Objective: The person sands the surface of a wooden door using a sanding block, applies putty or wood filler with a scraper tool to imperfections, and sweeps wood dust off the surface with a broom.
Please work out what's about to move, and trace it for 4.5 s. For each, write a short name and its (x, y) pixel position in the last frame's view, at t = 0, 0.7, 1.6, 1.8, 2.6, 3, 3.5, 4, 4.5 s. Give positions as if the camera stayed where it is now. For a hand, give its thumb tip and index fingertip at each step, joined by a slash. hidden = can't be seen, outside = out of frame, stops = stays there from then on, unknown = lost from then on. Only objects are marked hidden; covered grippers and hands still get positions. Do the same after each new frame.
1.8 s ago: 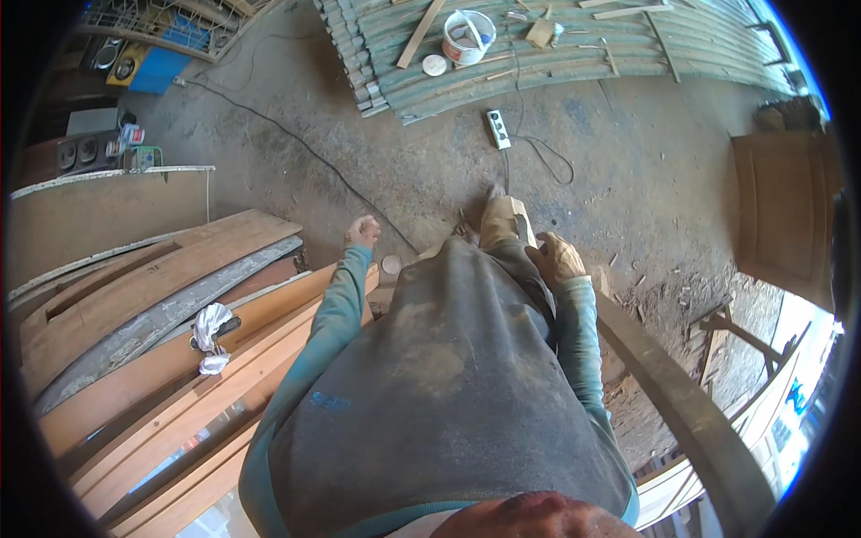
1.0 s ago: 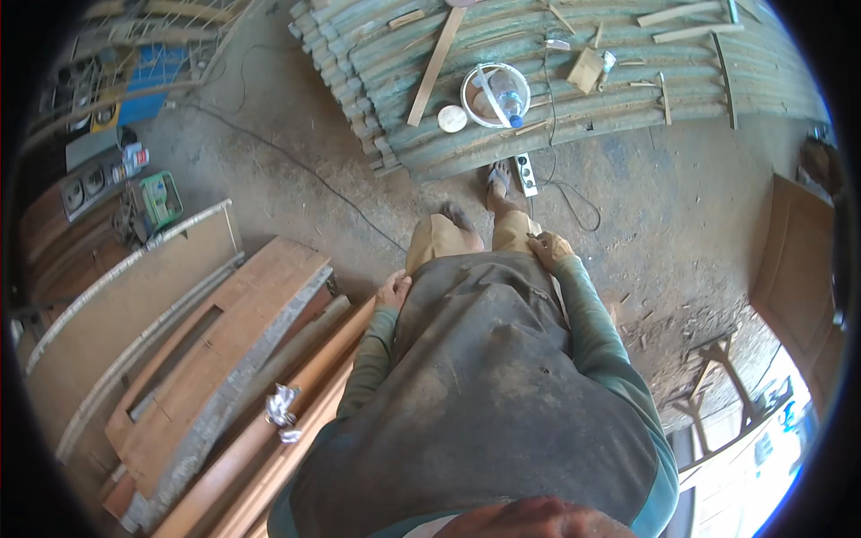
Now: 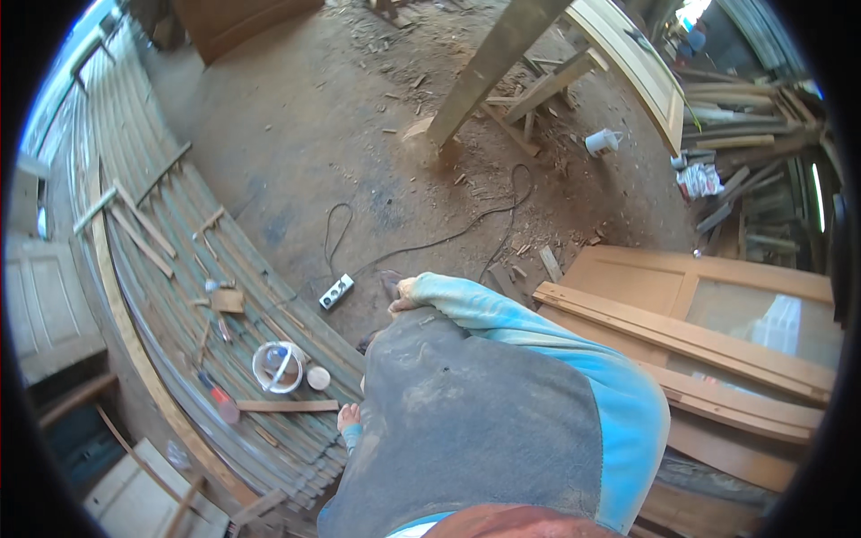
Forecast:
small sanding block: (211, 285) (211, 285) (223, 328) (228, 328) (413, 264) (552, 217) (607, 156) (670, 109) (638, 78)
left hand: (337, 405)/(343, 402) (346, 346)/(344, 349) (238, 331)/(234, 334) (234, 330)/(230, 335) (409, 302)/(407, 282) (529, 229)/(521, 219) (542, 139)/(534, 139) (577, 35)/(561, 28) (576, 37)/(558, 28)
right hand: (395, 313)/(405, 300) (461, 279)/(468, 276) (486, 265)/(498, 267) (498, 269)/(512, 268) (422, 269)/(417, 268) (537, 225)/(528, 230) (589, 170)/(583, 174) (664, 118)/(664, 118) (637, 78)/(638, 78)

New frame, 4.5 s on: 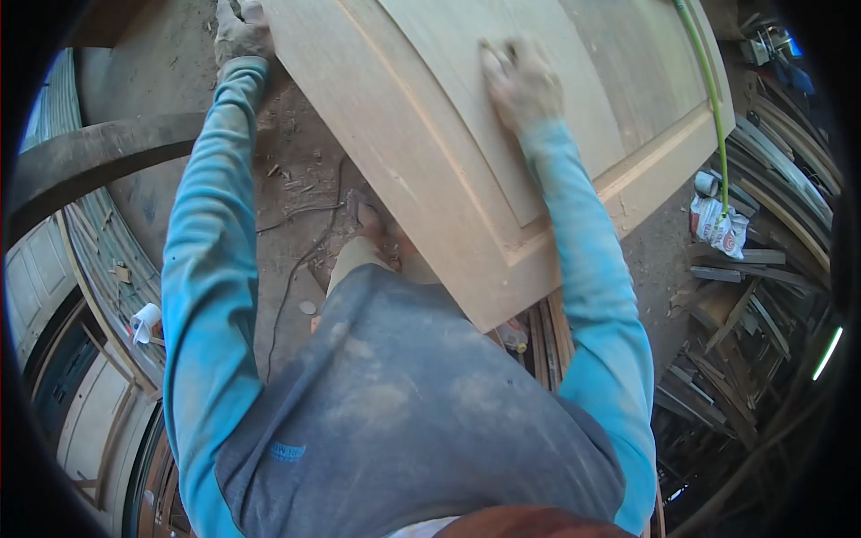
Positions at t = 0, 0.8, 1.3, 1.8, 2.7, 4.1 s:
small sanding block: (506, 54) (499, 91) (470, 37) (460, 20) (500, 50) (448, 47)
left hand: (251, 6)/(222, 3) (240, 11)/(243, 21) (248, 17)/(251, 9) (247, 17)/(250, 7) (241, 18)/(243, 17) (243, 14)/(241, 28)
right hand: (487, 54)/(506, 51) (496, 111)/(511, 109) (455, 39)/(478, 39) (442, 23)/(460, 17) (490, 63)/(507, 61) (438, 49)/(458, 46)

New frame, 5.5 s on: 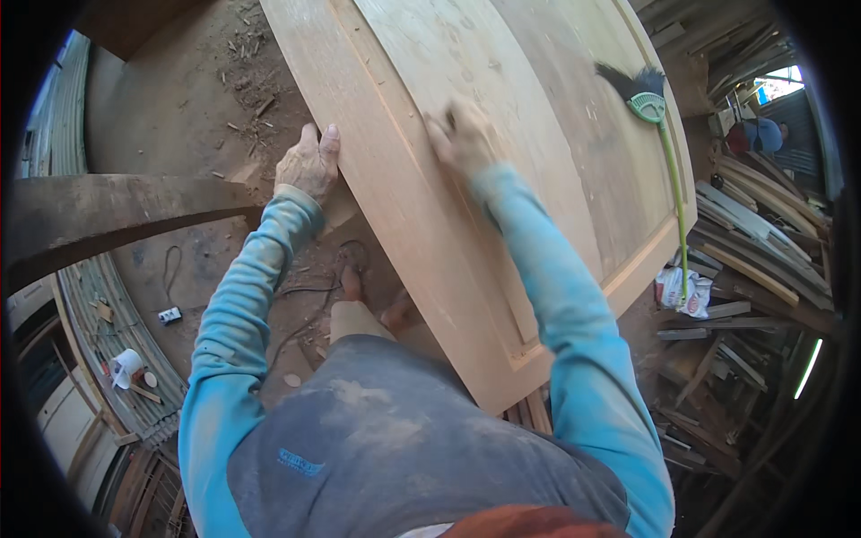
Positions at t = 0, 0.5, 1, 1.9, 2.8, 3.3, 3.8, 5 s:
small sanding block: (445, 121) (488, 177) (477, 161) hidden (493, 150) (486, 117) (475, 72) hidden
left hand: (337, 126)/(320, 139) (337, 130)/(319, 146) (336, 127)/(319, 139) (350, 129)/(325, 141) (344, 136)/(322, 147) (338, 135)/(318, 147) (341, 135)/(321, 145) (328, 116)/(309, 116)
right hand: (438, 113)/(456, 116) (471, 172)/(487, 175) (461, 161)/(479, 165) (416, 49)/(437, 51) (475, 134)/(488, 134) (469, 88)/(484, 90) (461, 53)/(472, 49) (538, 151)/(551, 148)

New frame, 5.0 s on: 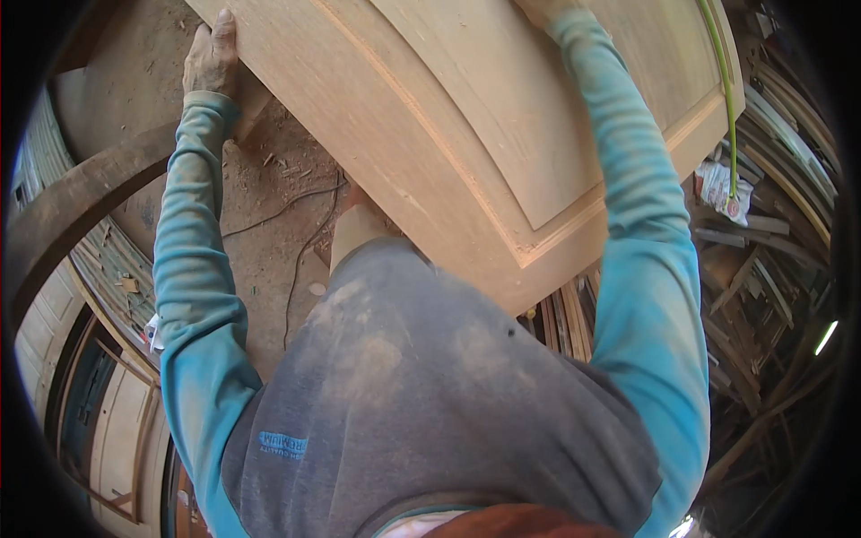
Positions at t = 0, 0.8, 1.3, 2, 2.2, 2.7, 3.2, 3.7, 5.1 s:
small sanding block: hidden (553, 182) (570, 172) (534, 159) (523, 155) (534, 60) outside outside (586, 91)
left hand: (225, 14)/(220, 24) (200, 25)/(213, 25) (196, 29)/(207, 29) (209, 23)/(197, 21) (238, 150)/(220, 134) (434, 263)/(404, 237) (478, 291)/(429, 281) (451, 277)/(431, 258) (423, 292)/(421, 280)
right hand: outside (536, 164)/(552, 156) (555, 159)/(568, 152) (433, 8)/(458, 3) (503, 153)/(519, 149) (424, 5)/outside outside outside (581, 83)/(583, 71)

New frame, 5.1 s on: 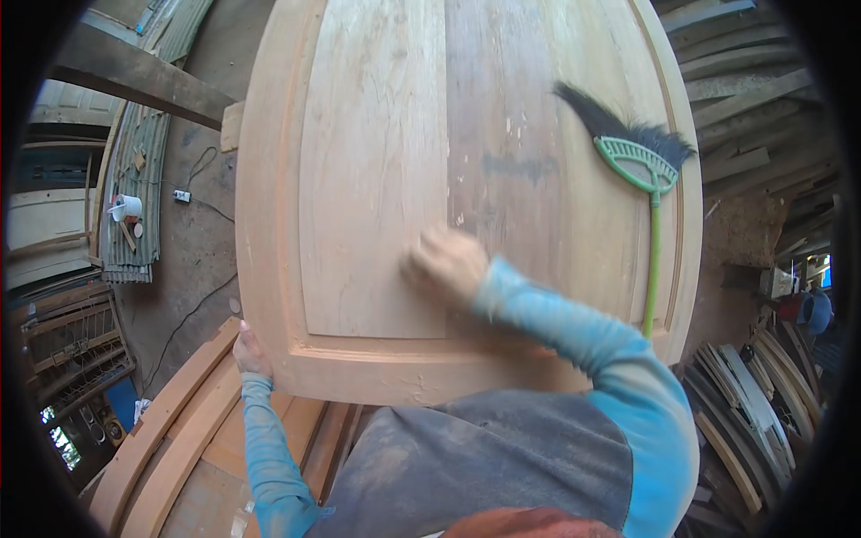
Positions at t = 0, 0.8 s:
small sanding block: (414, 262) (436, 154)
right hand: (415, 254)/(420, 245) (437, 157)/(447, 150)

